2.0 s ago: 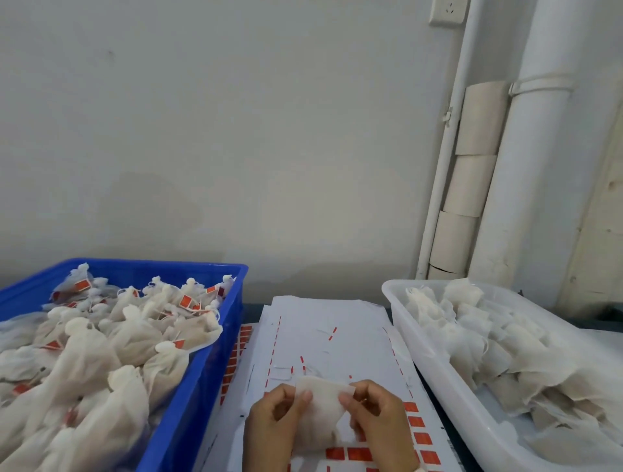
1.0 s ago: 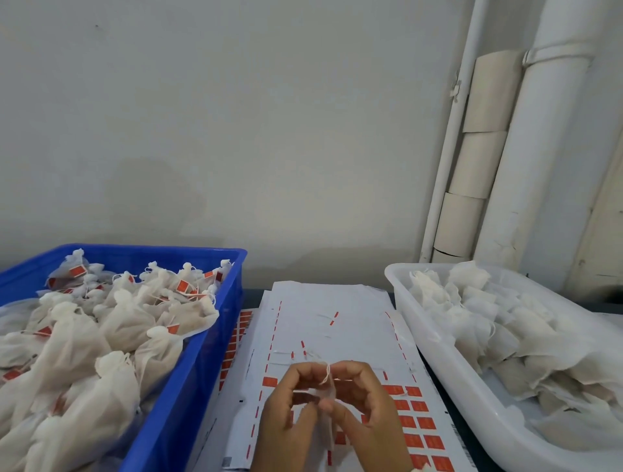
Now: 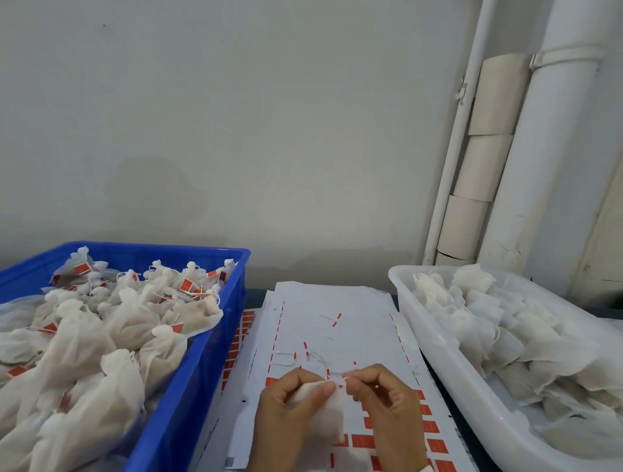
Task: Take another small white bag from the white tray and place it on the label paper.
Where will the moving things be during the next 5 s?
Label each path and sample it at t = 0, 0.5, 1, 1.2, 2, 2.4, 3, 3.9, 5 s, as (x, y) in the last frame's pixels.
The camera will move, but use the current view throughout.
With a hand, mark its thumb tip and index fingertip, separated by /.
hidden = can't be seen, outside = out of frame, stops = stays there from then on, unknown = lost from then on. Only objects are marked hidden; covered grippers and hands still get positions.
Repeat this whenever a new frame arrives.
small white bag: (323, 414) (319, 430) (317, 431) (314, 429) (313, 424) (307, 424) (305, 400) (328, 430) (321, 425)
left hand: (333, 384)/(328, 387) (338, 387)/(332, 383) (333, 387)/(325, 385) (325, 384)/(319, 384) (335, 394)/(308, 372) (329, 387)/(322, 413) (313, 369)/(322, 383) (334, 380)/(357, 406) (312, 385)/(314, 396)
right hand: (342, 382)/(341, 387) (338, 387)/(338, 395) (343, 390)/(351, 402) (356, 386)/(364, 399) (370, 371)/(370, 384) (378, 371)/(377, 383) (333, 414)/(321, 424) (336, 394)/(334, 395) (329, 393)/(321, 398)

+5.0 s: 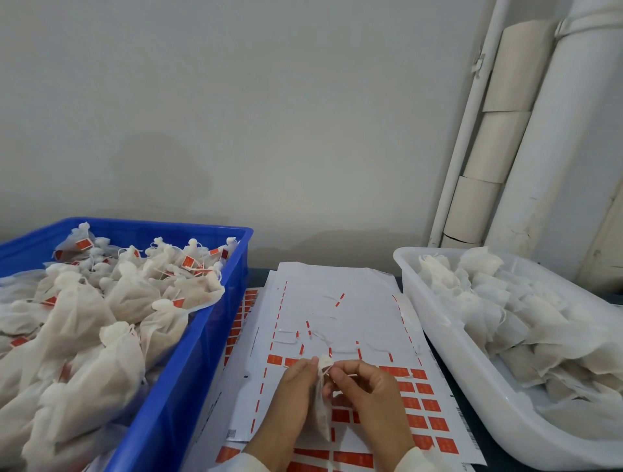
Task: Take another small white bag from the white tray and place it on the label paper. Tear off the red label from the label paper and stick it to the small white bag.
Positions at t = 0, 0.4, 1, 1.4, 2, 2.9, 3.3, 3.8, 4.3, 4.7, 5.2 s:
small white bag: (322, 401) (327, 402) (321, 399) (320, 398) (328, 400) (330, 397) (331, 400) (326, 396) (325, 398) (331, 403) (300, 387)
left hand: (314, 362)/(316, 373) (318, 353)/(326, 358) (325, 361)/(332, 371) (329, 362)/(330, 366) (317, 354)/(315, 365) (325, 348)/(321, 347) (344, 363)/(341, 358) (334, 357)/(327, 353) (337, 361)/(332, 357) (346, 370)/(341, 371) (308, 346)/(310, 355)
right hand: (331, 371)/(323, 375) (329, 370)/(324, 372) (329, 374)/(329, 383) (331, 368)/(340, 374) (319, 385)/(325, 382) (335, 368)/(319, 373) (338, 370)/(343, 375) (353, 356)/(359, 361) (331, 370)/(322, 357) (344, 385)/(351, 392) (332, 371)/(335, 369)

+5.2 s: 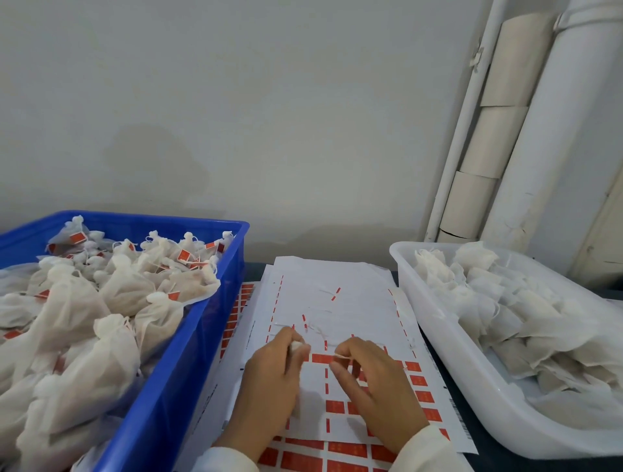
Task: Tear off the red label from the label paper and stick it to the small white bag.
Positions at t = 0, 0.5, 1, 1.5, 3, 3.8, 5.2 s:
small white bag: (295, 380) (301, 384) (306, 389) (311, 393) (313, 404) hidden (299, 429)
white label sheet with red labels: (335, 344) (334, 344) (334, 341) (334, 340) (327, 335) (327, 333) (325, 320)
left hand: (304, 339)/(305, 348) (283, 344)/(283, 350) (336, 401)/(312, 369) (339, 394)/(325, 376) (336, 406)/(327, 402) (332, 419)/(324, 409) (318, 351)/(288, 346)
right hand: (327, 363)/(330, 361) (317, 434)/(314, 377) (331, 425)/(327, 384) (324, 424)/(333, 402) (330, 375)/(335, 382) (326, 380)/(331, 390) (330, 388)/(336, 376)

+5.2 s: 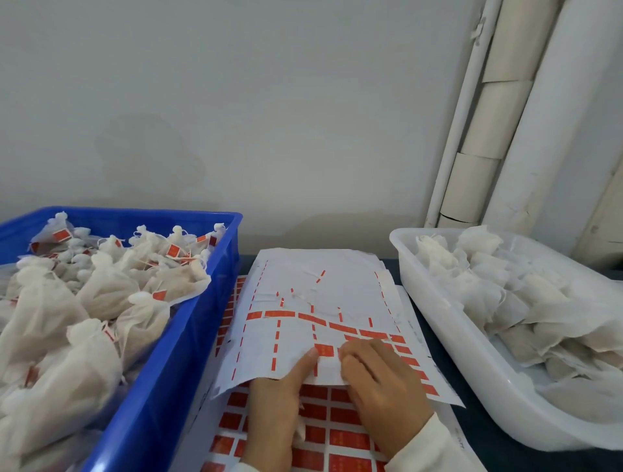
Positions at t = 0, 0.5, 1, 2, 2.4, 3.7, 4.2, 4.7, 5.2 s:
small white bag: (300, 428) (303, 435) (312, 438) (300, 463) hidden hidden (303, 407) (312, 414) (337, 413)
red label: (331, 350) (338, 354) hidden hidden (336, 387) (383, 333) (328, 339) (346, 331) (387, 315)
white label sheet with red labels: (324, 313) (326, 315) (323, 317) (328, 318) (324, 327) stops
left hand: (317, 347)/(286, 342) (324, 355)/(290, 348) (329, 359)/(301, 343) (372, 386)/(374, 433) (333, 382)/(327, 354) (312, 349)/(309, 347) (271, 314)/(316, 320) (333, 348)/(334, 359) (340, 360)/(342, 362)
right hand: (331, 385)/(337, 372) (347, 375)/(343, 361) (328, 371)/(339, 375) (349, 350)/(351, 357) (335, 359)/(340, 369) (394, 325)/(382, 336) (310, 372)/(316, 371) (338, 356)/(347, 370) (386, 321)/(400, 327)

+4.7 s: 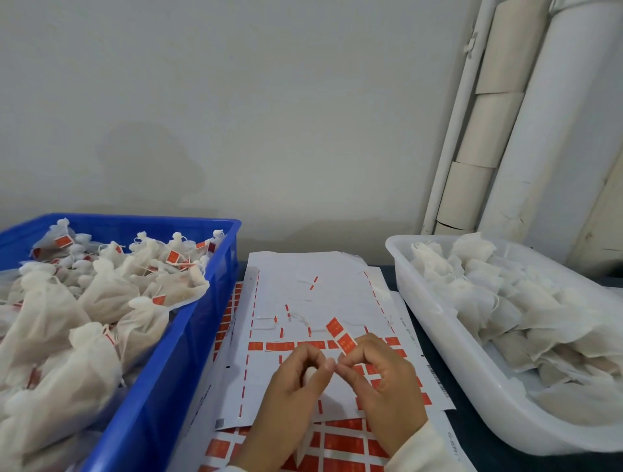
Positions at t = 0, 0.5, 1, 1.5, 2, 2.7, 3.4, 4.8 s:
small white bag: (307, 418) (331, 417) (335, 419) (335, 418) (334, 418) (334, 421) (328, 426) (321, 416)
red label: (341, 336) (380, 320) (346, 349) (339, 356) (340, 359) (341, 354) (346, 365) (339, 359)
left hand: (328, 353)/(329, 363) (334, 364)/(336, 367) (337, 355)/(342, 362) (340, 361)/(348, 358) (337, 358)/(343, 357) (350, 362)/(352, 355) (343, 364)/(351, 366) (337, 364)/(338, 367)
right hand: (332, 361)/(341, 374) (379, 326)/(393, 332) (348, 345)/(349, 352) (345, 350)/(348, 333) (341, 351)/(348, 334) (343, 349)/(353, 341) (347, 355)/(348, 360) (334, 356)/(341, 362)

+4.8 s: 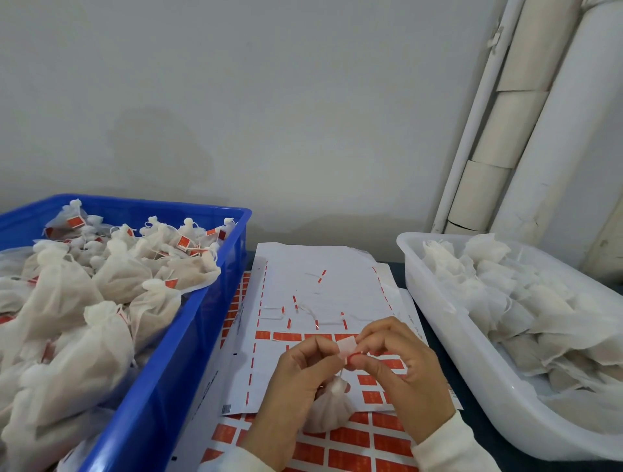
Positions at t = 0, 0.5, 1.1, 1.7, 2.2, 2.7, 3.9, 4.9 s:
small white bag: (329, 408) (335, 414) (333, 414) (327, 413) (328, 413) (328, 412) (338, 411) (336, 420)
red label: (349, 352) (346, 357) (352, 365) (354, 363) (352, 363) (354, 363) (353, 347) (372, 381)
left hand: (346, 357)/(348, 360) (342, 345)/(354, 357) (343, 353)/(344, 361) (342, 346)/(342, 355) (352, 352)/(357, 360) (346, 353)/(354, 365) (356, 353)/(357, 353) (367, 369)/(365, 370)
right hand: (345, 348)/(352, 355) (348, 351)/(355, 362) (364, 339)/(349, 345) (375, 343)/(366, 336) (354, 348)/(353, 361) (355, 351)/(356, 359) (354, 351)/(357, 352) (358, 347)/(350, 353)

